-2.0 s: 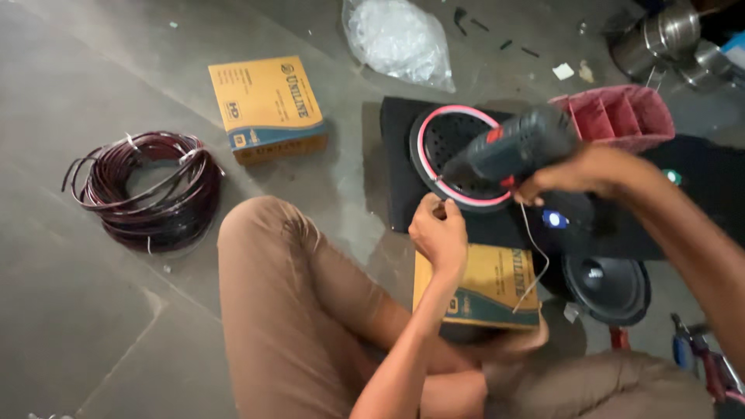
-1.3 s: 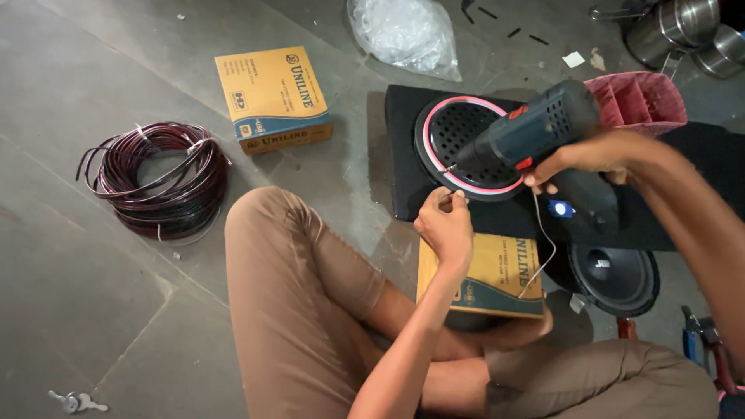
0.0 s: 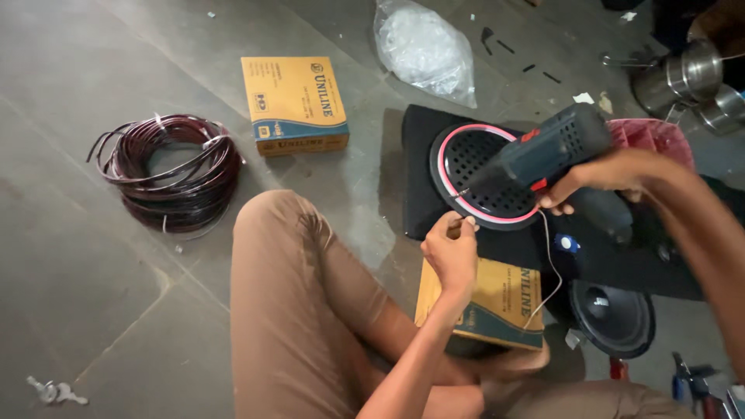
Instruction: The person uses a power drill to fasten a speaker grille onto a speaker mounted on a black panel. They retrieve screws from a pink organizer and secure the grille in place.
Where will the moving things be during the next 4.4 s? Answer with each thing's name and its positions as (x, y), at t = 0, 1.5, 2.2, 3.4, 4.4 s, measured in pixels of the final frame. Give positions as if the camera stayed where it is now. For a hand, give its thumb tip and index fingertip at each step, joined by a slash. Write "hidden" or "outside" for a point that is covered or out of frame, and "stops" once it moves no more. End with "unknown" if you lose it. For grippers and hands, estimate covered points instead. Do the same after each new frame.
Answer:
cordless power drill: (556, 151) (560, 170) (538, 155) (547, 162) (562, 211)
right hand: (542, 200)/(539, 193) (544, 214)/(549, 217) (531, 204)/(514, 185) (538, 217)/(539, 219) (531, 246)/(529, 240)

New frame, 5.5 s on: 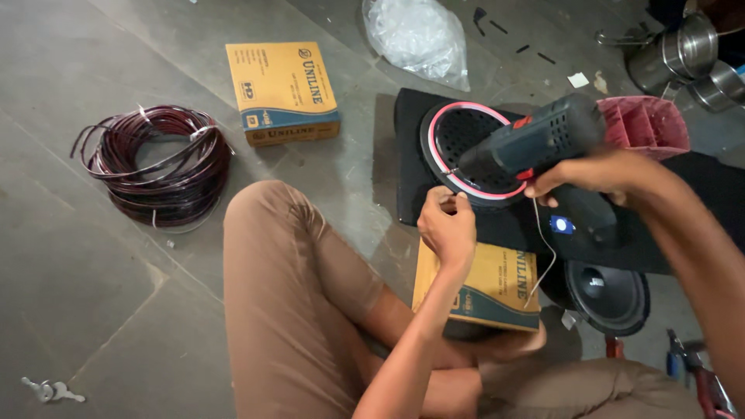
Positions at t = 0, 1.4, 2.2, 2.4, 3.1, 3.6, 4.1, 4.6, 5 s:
cordless power drill: (545, 140) (539, 135) (550, 109) (555, 110) (544, 114) (541, 113) (541, 110) (536, 109) (533, 110)
left hand: (460, 196)/(451, 195) (447, 139)/(386, 135) (586, 117)/(571, 78) (613, 112)/(592, 95) (594, 113)/(578, 98) (590, 112)/(574, 97) (590, 110)/(574, 94) (583, 107)/(568, 92) (581, 107)/(565, 94)
right hand: (536, 193)/(533, 192) (537, 188)/(527, 183) (532, 187)/(546, 190) (530, 187)/(543, 188) (526, 191)/(535, 191) (527, 190)/(540, 190) (521, 188)/(537, 189) stops

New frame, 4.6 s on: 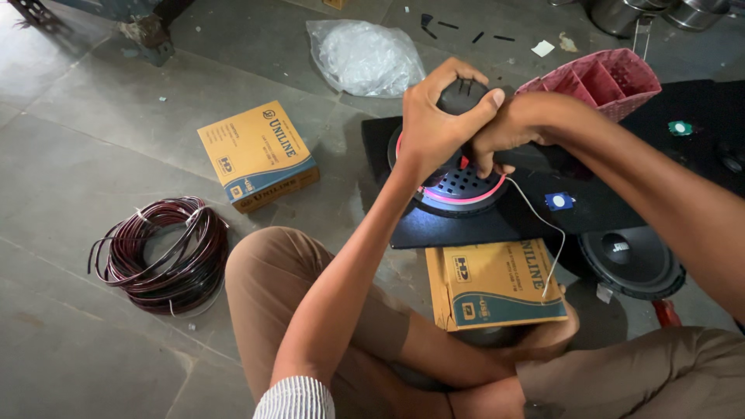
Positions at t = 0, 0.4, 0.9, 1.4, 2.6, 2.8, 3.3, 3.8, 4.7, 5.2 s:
cordless power drill: (462, 105) (459, 107) (459, 106) (455, 106) (451, 131) (446, 144) (453, 137) (456, 135) (455, 136) (443, 142)
left hand: (496, 95)/(480, 85) (493, 96)/(478, 87) (492, 96)/(475, 85) (487, 94)/(470, 84) (412, 130)/(401, 125) (412, 130)/(409, 124) (419, 118)/(402, 122) (418, 120)/(397, 118) (418, 155)/(354, 131) (416, 156)/(358, 133)
right hand: (482, 174)/(498, 171) (479, 175)/(494, 172) (478, 175)/(490, 171) (479, 177)/(491, 171) (479, 179)/(482, 175) (481, 181)/(483, 176) (485, 180)/(485, 175) (486, 179)/(489, 176) (488, 176)/(493, 173) (478, 184)/(482, 177)

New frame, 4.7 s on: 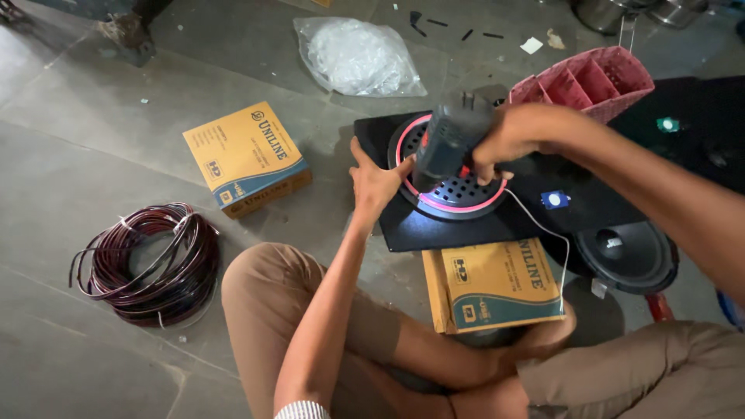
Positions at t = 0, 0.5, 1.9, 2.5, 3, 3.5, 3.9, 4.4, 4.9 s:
cordless power drill: (452, 140) (440, 147) (689, 359) (671, 350) (690, 355) (679, 357) (668, 356) (667, 353) (672, 349)
pink woven organizer: (582, 86) (582, 86) (582, 86) (582, 86) (582, 86) (582, 86) (582, 86) (582, 86) (590, 108)
left hand: (414, 159)/(348, 135) (412, 160)/(352, 137) (549, 180)/(558, 175) (463, 108)/(459, 99) (479, 104)/(473, 103) (498, 106)/(495, 101) (497, 105)/(493, 101) (494, 115)/(496, 100) (504, 98)/(503, 100)
right hand: (487, 181)/(491, 177) (476, 189)/(480, 181) (644, 375)/(638, 365) (634, 361)/(621, 359) (679, 331)/(618, 359) (629, 361)/(622, 356) (647, 351)/(619, 359) (646, 349)/(613, 360) (648, 324)/(604, 337)

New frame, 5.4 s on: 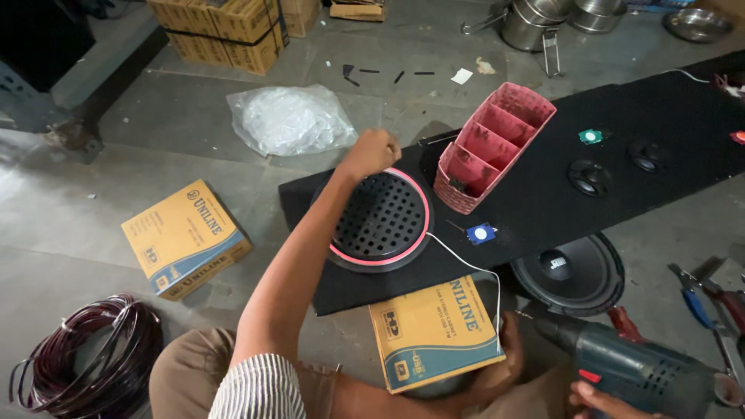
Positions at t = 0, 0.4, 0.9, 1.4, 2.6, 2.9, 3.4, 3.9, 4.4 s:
cordless power drill: (629, 363) (616, 367) (620, 361) (617, 361) (488, 144) (463, 131) (450, 127) (431, 104) (406, 100)
left hand: (392, 153)/(396, 154) (401, 162)/(401, 162) (400, 159)/(399, 157) (385, 158)/(392, 159) stops
right hand: (594, 354)/(573, 359) (590, 365)/(578, 362) (579, 385)/(576, 375) (577, 405)/(563, 376) (462, 157)/(464, 172) (437, 149)/(443, 155) (429, 144)/(441, 146) (418, 132)/(433, 139) (416, 142)/(435, 140)

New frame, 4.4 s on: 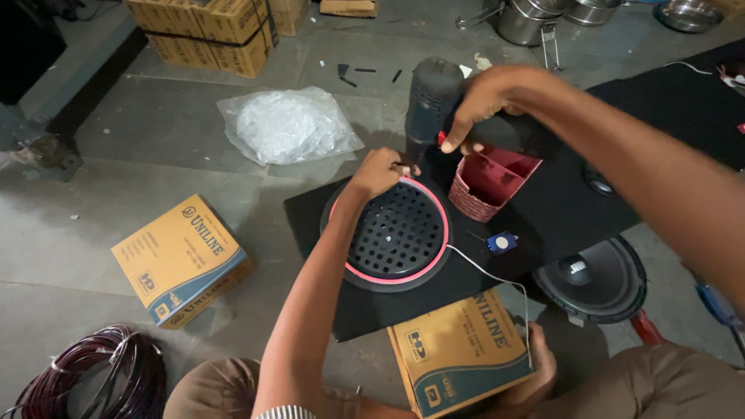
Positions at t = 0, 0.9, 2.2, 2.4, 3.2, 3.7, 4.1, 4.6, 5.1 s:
left hand: (407, 172)/(414, 168) (401, 120)/(412, 115) (437, 66)/(443, 78) (434, 66)/(442, 81) (431, 63)/(438, 75) (430, 64)/(440, 82) (429, 66)/(441, 80) (430, 65)/(440, 79) (436, 64)/(437, 68)
right hand: (448, 153)/(468, 150) (450, 150)/(460, 151) (449, 153)/(455, 151) (448, 153)/(455, 152) (449, 151)/(453, 148) (448, 152)/(454, 150) (448, 151)/(456, 148) (450, 151)/(454, 148) (438, 149)/(451, 147)

